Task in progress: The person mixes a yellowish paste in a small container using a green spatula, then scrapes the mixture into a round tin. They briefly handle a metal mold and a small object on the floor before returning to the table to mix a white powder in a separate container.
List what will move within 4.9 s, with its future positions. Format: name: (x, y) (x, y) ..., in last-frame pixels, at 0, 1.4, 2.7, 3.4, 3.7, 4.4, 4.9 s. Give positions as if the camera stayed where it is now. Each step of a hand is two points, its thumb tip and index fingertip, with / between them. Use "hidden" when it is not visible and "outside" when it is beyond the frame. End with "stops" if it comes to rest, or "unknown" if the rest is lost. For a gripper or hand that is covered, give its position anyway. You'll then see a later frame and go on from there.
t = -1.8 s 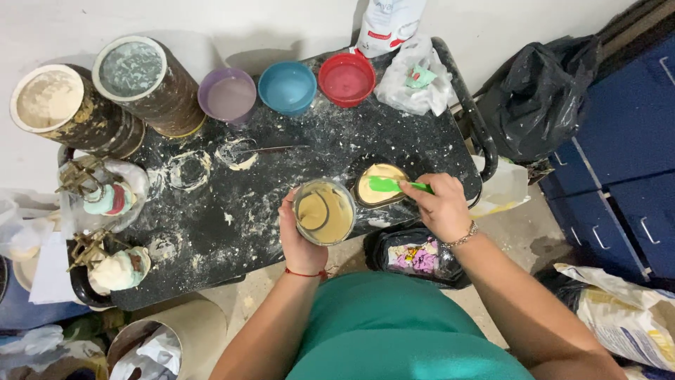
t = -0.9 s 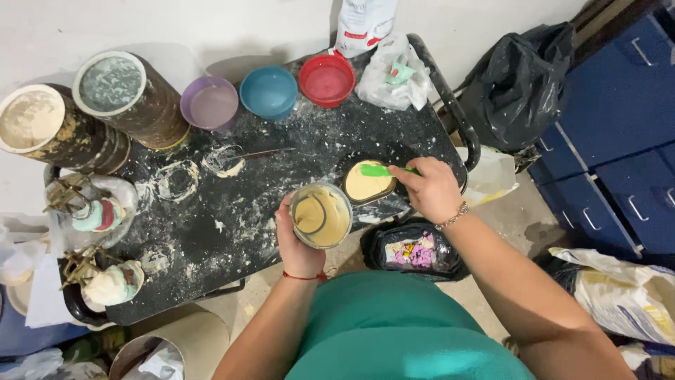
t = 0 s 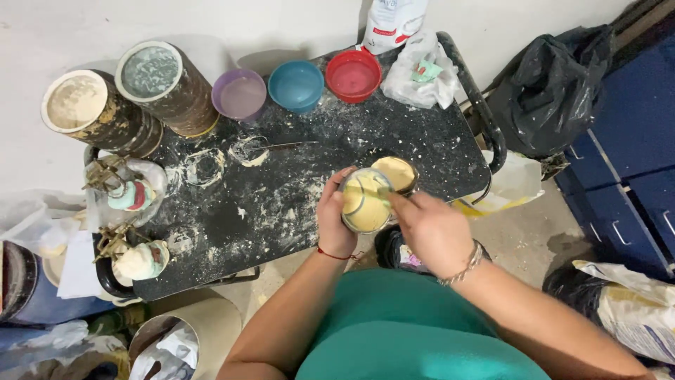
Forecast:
clear mixing cup of yellow paste: (366, 201) (330, 210) (331, 212) (324, 211) (327, 215) (264, 194) (261, 192)
green spatula: (378, 194) (413, 178) (421, 176) (376, 212) (345, 214) (306, 181) (253, 190)
left hand: (341, 192)/(353, 172) (286, 209)/(311, 188) (294, 207)/(309, 190) (287, 199)/(315, 190) (294, 192)/(310, 182) (245, 204)/(247, 186) (254, 217)/(257, 203)
right hand: (397, 212)/(389, 199) (432, 188)/(422, 181) (443, 187)/(441, 180) (408, 215)/(389, 210) (363, 218)/(358, 215) (309, 186)/(304, 184) (266, 195)/(266, 177)

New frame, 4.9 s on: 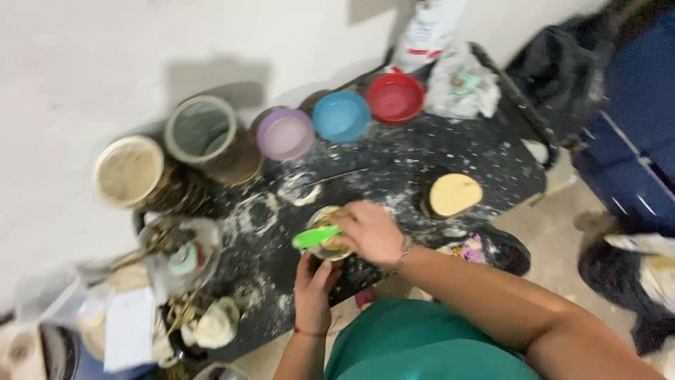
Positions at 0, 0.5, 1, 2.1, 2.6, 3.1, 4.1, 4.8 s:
brass mold lid: hidden hidden hidden outside outside outside outside (561, 325)
left hand: (328, 260)/(322, 244) (418, 313)/(418, 323) (565, 335)/(549, 347) unknown
right hand: (336, 236)/(333, 217) (512, 307)/(513, 301) outside outside outside outside (645, 379)/outside (525, 269)/(508, 256)

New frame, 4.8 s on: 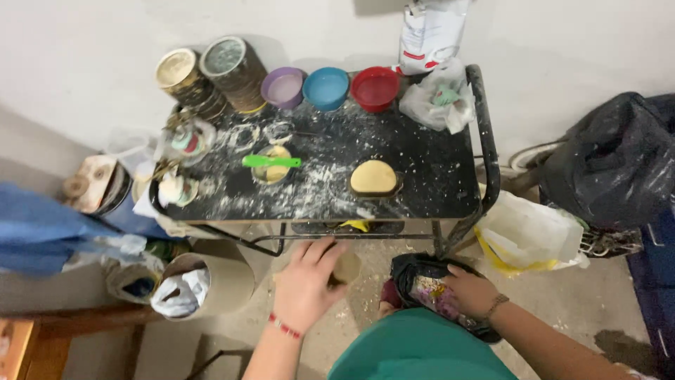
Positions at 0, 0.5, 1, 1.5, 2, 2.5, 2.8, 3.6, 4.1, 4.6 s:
clear mixing cup of yellow paste: (272, 166) (272, 166) (272, 166) (272, 166) (272, 166) (272, 166) (272, 166) (287, 164) (285, 162) (270, 161)
green spatula: (271, 161) (271, 161) (271, 161) (271, 161) (271, 161) (271, 161) (278, 153) (298, 148) (298, 185) (362, 171)
brass mold lid: (343, 268) (381, 167) (379, 173) (373, 177) (379, 178) (385, 175) stops
left hand: (342, 285)/(345, 245) (376, 192)/(383, 157) (375, 194)/(381, 162) (367, 178)/(361, 160) (367, 177)/(362, 160) (325, 229)/(321, 215) (276, 228)/(274, 218) (285, 188)/(277, 141) (284, 192)/(274, 142) (278, 191)/(250, 142)
right hand: (450, 300)/(443, 284) (420, 249)/(418, 234) (409, 232)/(411, 221) (384, 178)/(398, 171) (384, 181)/(396, 169) (302, 161)/(291, 148) (299, 158)/(286, 148) (312, 141)/(308, 140) (306, 187)/(307, 187) (371, 183)/(372, 180)

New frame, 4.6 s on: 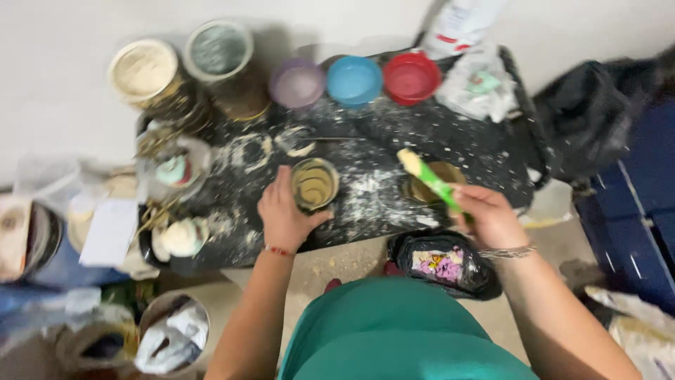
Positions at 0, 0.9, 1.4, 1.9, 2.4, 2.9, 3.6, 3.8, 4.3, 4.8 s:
green spatula: (433, 183) (544, 226) (542, 219) (510, 202) (480, 191) (513, 175) (522, 192) (518, 190) (413, 172) (340, 181)
brass mold lid: (445, 176) (454, 183) (454, 182) (454, 150) (419, 150) (455, 171) (454, 181) (456, 183) (442, 173) (441, 176)
left hand: (329, 218)/(285, 166) (444, 202)/(441, 168) (442, 198)/(444, 166) (475, 173)/(457, 138) (431, 169)/(410, 134) (455, 197)/(445, 152) (442, 200)/(442, 164) (442, 201)/(440, 168) (395, 247)/(392, 221) (369, 250)/(364, 235)
right hand: (454, 196)/(447, 191) (560, 248)/(551, 242) (558, 239)/(548, 231) (531, 226)/(523, 215) (497, 203)/(493, 192) (527, 205)/(525, 189) (535, 220)/(533, 206) (532, 219)/(530, 206) (441, 195)/(439, 179) (392, 151)/(390, 143)

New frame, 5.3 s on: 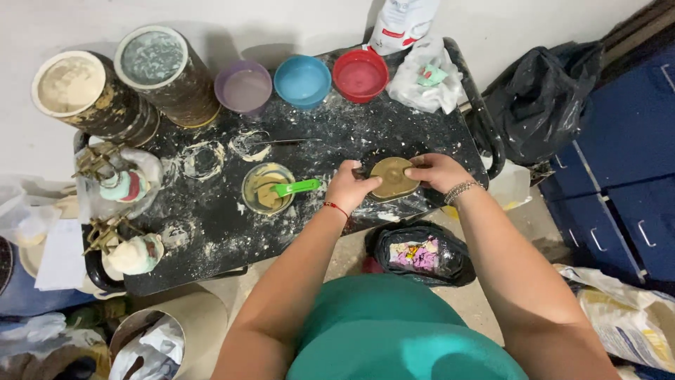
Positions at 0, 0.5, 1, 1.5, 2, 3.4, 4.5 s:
brass mold lid: (393, 177) (395, 176) (372, 190) (372, 190) (372, 190) (406, 180) (391, 177)
left hand: (383, 182)/(360, 167) (386, 182)/(362, 167) (353, 229)/(342, 216) (282, 228)/(264, 158) (290, 201)/(258, 154) (419, 195)/(402, 161) (297, 229)/(296, 201)
right hand: (403, 173)/(409, 163) (403, 176)/(407, 163) (387, 184)/(370, 184) (373, 202)/(338, 218) (319, 213)/(290, 200) (472, 284)/(470, 251) (451, 252)/(442, 225)

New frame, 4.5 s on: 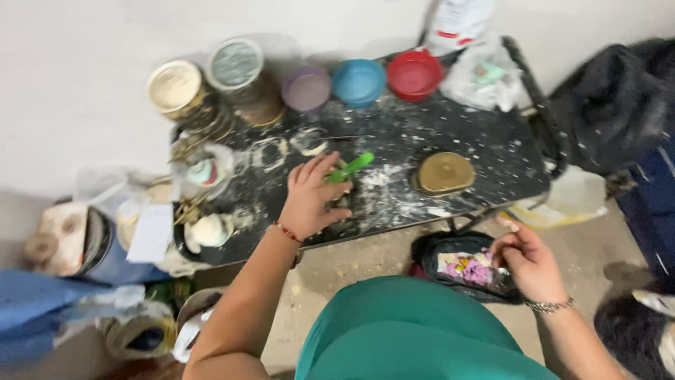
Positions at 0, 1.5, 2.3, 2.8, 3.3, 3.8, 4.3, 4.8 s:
left hand: (350, 214)/(351, 187) (424, 203)/(399, 170) (426, 177)/(407, 163) (407, 186)/(391, 181) (340, 202)/(309, 152) (339, 194)/(317, 148) (343, 198)/(317, 151) (446, 167)/(424, 160)
right hand: (507, 250)/(497, 221) (463, 176)/(471, 162) (446, 173)/(448, 162) (442, 173)/(418, 166) (396, 185)/(368, 184) (364, 186)/(340, 186) (381, 216)/(355, 194) (497, 252)/(487, 219)

